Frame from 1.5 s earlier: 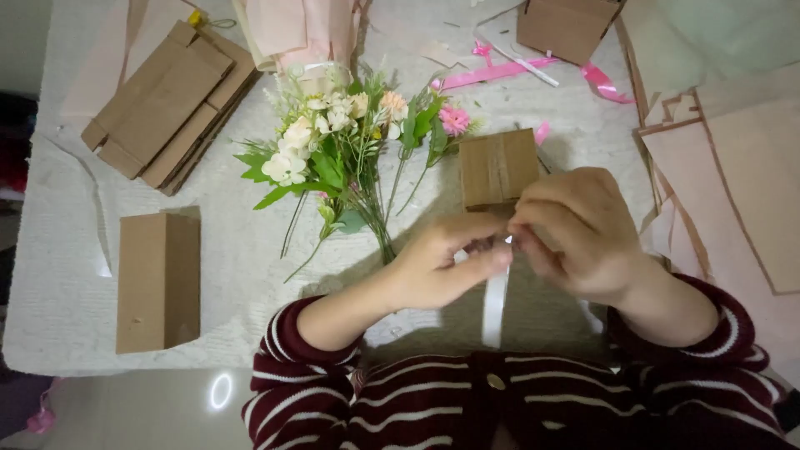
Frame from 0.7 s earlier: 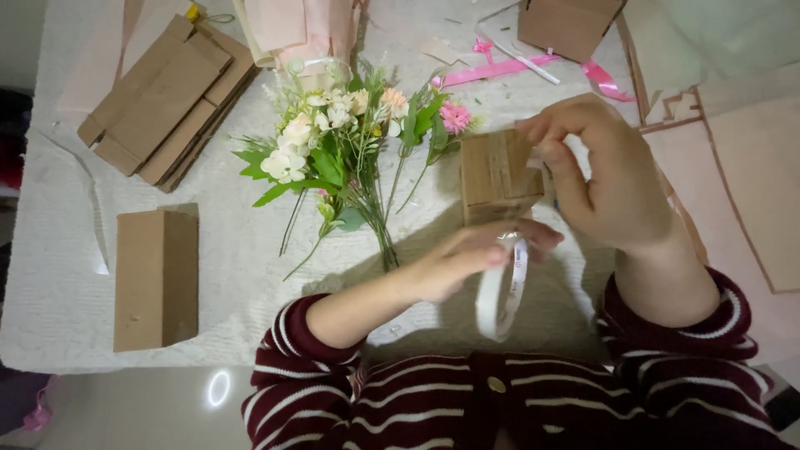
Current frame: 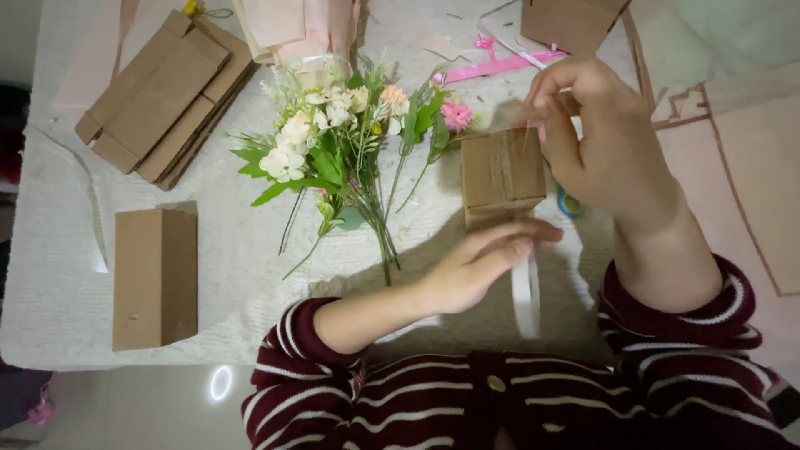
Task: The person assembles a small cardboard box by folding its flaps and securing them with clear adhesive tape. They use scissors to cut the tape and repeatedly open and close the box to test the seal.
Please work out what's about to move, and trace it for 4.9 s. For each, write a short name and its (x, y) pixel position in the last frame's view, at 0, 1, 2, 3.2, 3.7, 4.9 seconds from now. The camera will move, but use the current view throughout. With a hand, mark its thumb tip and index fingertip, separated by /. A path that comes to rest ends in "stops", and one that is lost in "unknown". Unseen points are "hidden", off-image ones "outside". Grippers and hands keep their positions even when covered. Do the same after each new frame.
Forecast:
small brown cardboard box: (502, 176) (519, 181) (520, 148) (504, 132) (506, 135) (511, 137)
roll of clear tape: (525, 288) (531, 284) (515, 250) (505, 231) (510, 234) (502, 239)
blue-handled scissors: (569, 202) (569, 202) (569, 202) (577, 163) (698, 226) (635, 219)
left hand: (525, 247)/(557, 238) (535, 242)/(558, 249) (517, 191)/(538, 209) (508, 176)/(538, 179) (510, 182)/(537, 190) (514, 200)/(536, 212)
right hand: (548, 95)/(538, 107) (529, 137)/(524, 157) (534, 196)/(512, 145) (586, 181)/(570, 155) (720, 278)/(659, 207) (665, 262)/(607, 207)

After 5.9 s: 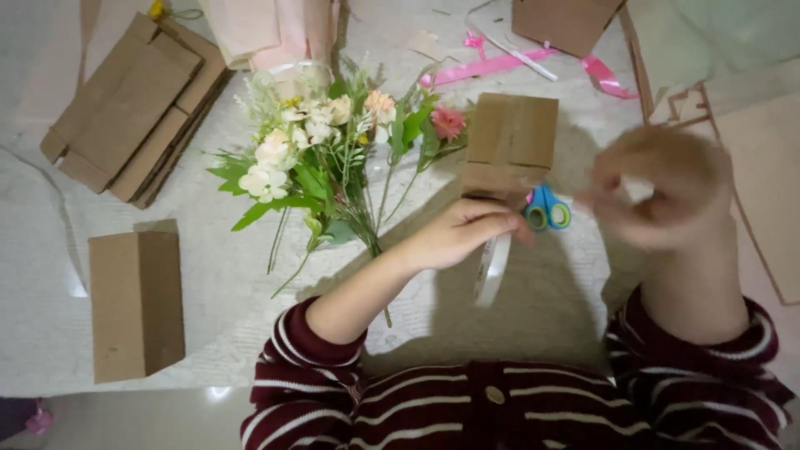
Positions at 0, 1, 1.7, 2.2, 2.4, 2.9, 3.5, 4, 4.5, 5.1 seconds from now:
small brown cardboard box: (510, 145) (506, 146) (493, 171) (493, 171) (493, 171) (493, 171) (495, 170) (498, 149) (487, 235) (536, 175)
roll of clear tape: (492, 264) (492, 263) (472, 284) (457, 293) (400, 268) (395, 239) (414, 244) stops
left hand: (514, 220)/(532, 236) (512, 219)/(527, 238) (506, 246)/(512, 269) (475, 291)/(475, 300) (434, 251)/(446, 262) (411, 202)/(428, 213) (408, 188)/(425, 183) (498, 205)/(473, 114) (485, 182)/(458, 146) (453, 149)/(445, 138)
right hand: (588, 191)/(598, 201) (508, 170)/(528, 123) (617, 86)/(637, 92) (590, 115)/(606, 120) (602, 115)/(592, 119) (555, 152)/(550, 138) (537, 143)/(534, 128) (552, 134)/(547, 123) (540, 149)/(540, 142) (498, 167)/(484, 146)

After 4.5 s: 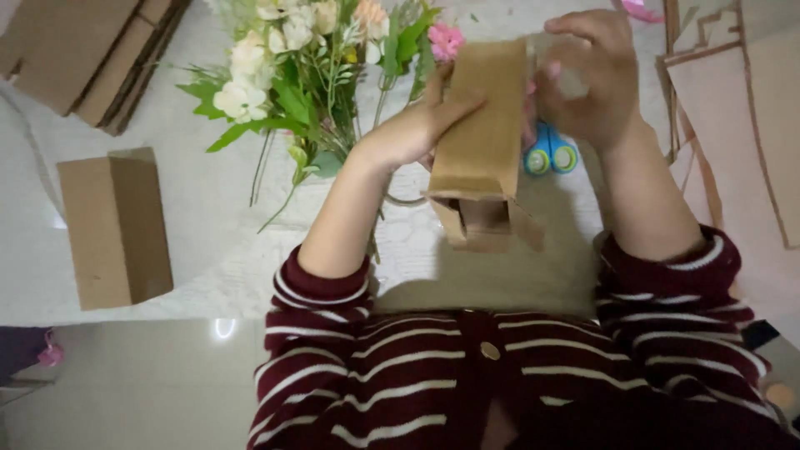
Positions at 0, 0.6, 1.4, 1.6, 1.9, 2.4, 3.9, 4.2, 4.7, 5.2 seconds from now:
small brown cardboard box: (481, 138) (543, 78) (502, 4) outside (484, 8) (488, 14) (480, 28) (479, 25) (478, 25) (486, 55)
left hand: (484, 94)/(457, 62) (450, 56)/(442, 51) (497, 128)/(490, 63) (479, 143)/(489, 87) (476, 154)/(484, 93) (473, 152)/(484, 102) (479, 157)/(475, 118) (477, 155)/(473, 116) (481, 157)/(477, 120) (486, 173)/(478, 140)
right hand: (549, 62)/(549, 54) (500, 89)/(487, 65) (606, 6)/(590, 5) (567, 44)/(547, 32) (552, 52)/(547, 36) (542, 52)/(544, 30) (537, 62)/(539, 36) (530, 70)/(535, 53) (544, 70)/(554, 33) (671, 7)/(670, 14)

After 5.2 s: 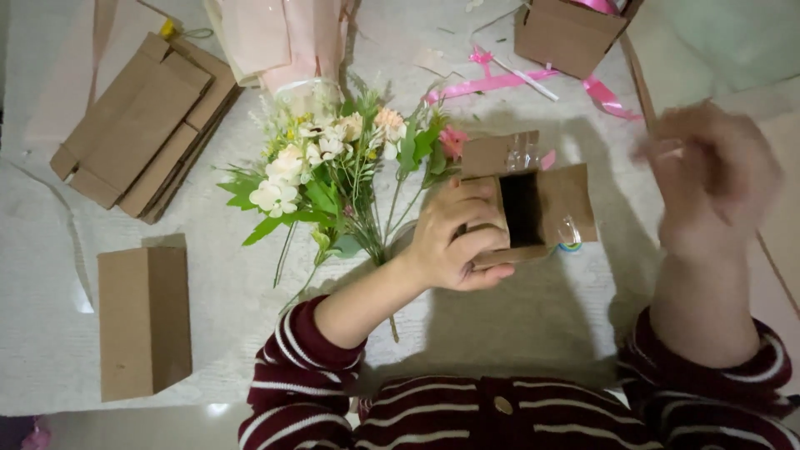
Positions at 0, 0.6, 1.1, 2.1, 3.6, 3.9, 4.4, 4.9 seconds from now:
small brown cardboard box: (521, 204) (490, 195) (491, 201) (474, 201) stops
left hand: (511, 271)/(500, 239) (505, 260)/(492, 228) (515, 264)/(506, 239) (514, 251)/(486, 193) (506, 236)/(486, 197) (508, 239)/(490, 204) (517, 248)/(489, 202) (510, 246)/(493, 200)
right hand: (662, 134)/(661, 138) (489, 203)/(486, 184) (493, 206)/(490, 212) (510, 228)/(508, 246) (501, 185)/(498, 203) (505, 188)/(498, 214) (510, 197)/(504, 214) (521, 187)/(515, 193)

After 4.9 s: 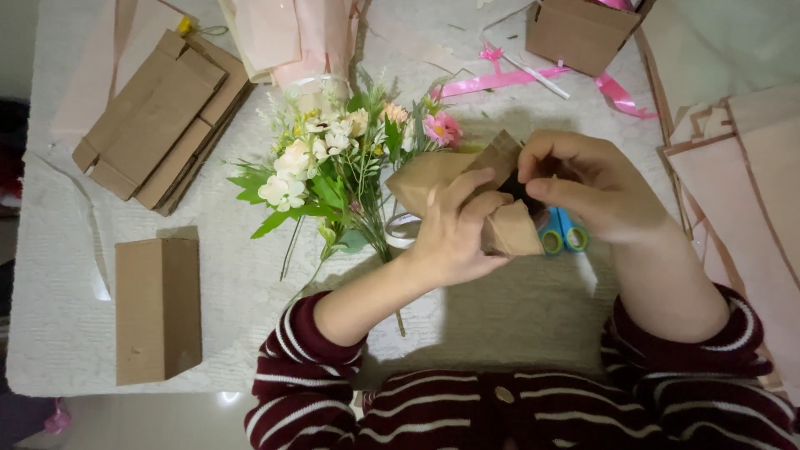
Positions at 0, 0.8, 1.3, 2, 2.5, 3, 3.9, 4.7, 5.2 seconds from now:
small brown cardboard box: (481, 194) (481, 185) (478, 183) (479, 182) (480, 185) (486, 184) (500, 202) (497, 254) (505, 249)
left hand: (519, 242)/(502, 196) (526, 234)/(493, 175) (524, 243)/(485, 167) (519, 239)/(487, 172) (518, 234)/(488, 173) (510, 246)/(476, 167) (509, 275)/(480, 172) (514, 260)/(493, 212) (518, 243)/(506, 206)
right hand: (528, 182)/(523, 188) (518, 227)/(521, 219) (517, 243)/(526, 241) (519, 266)/(519, 251) (509, 227)/(511, 240) (521, 243)/(500, 234) (561, 199)/(555, 196) (524, 247)/(546, 221) (524, 223)/(552, 214)

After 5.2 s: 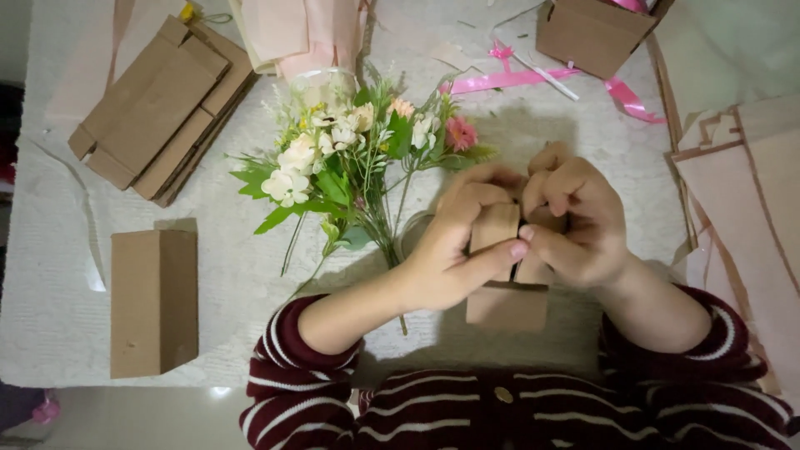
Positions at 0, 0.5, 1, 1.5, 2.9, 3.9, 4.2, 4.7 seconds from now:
small brown cardboard box: (510, 250) (499, 219) (512, 232) (510, 221) (509, 195) (527, 225) (514, 220) (522, 188)
left hand: (523, 243)/(513, 206) (488, 215)/(457, 163) (520, 273)/(503, 206) (496, 254)/(476, 197) (491, 208)/(494, 167) (523, 300)/(522, 207) (504, 241)/(489, 206) (456, 253)/(469, 186)
right hand: (530, 224)/(559, 216) (504, 194)/(492, 145) (548, 237)/(511, 200) (552, 241)/(510, 206) (548, 210)/(518, 154) (560, 279)/(523, 189) (541, 273)/(515, 183) (513, 230)/(573, 202)

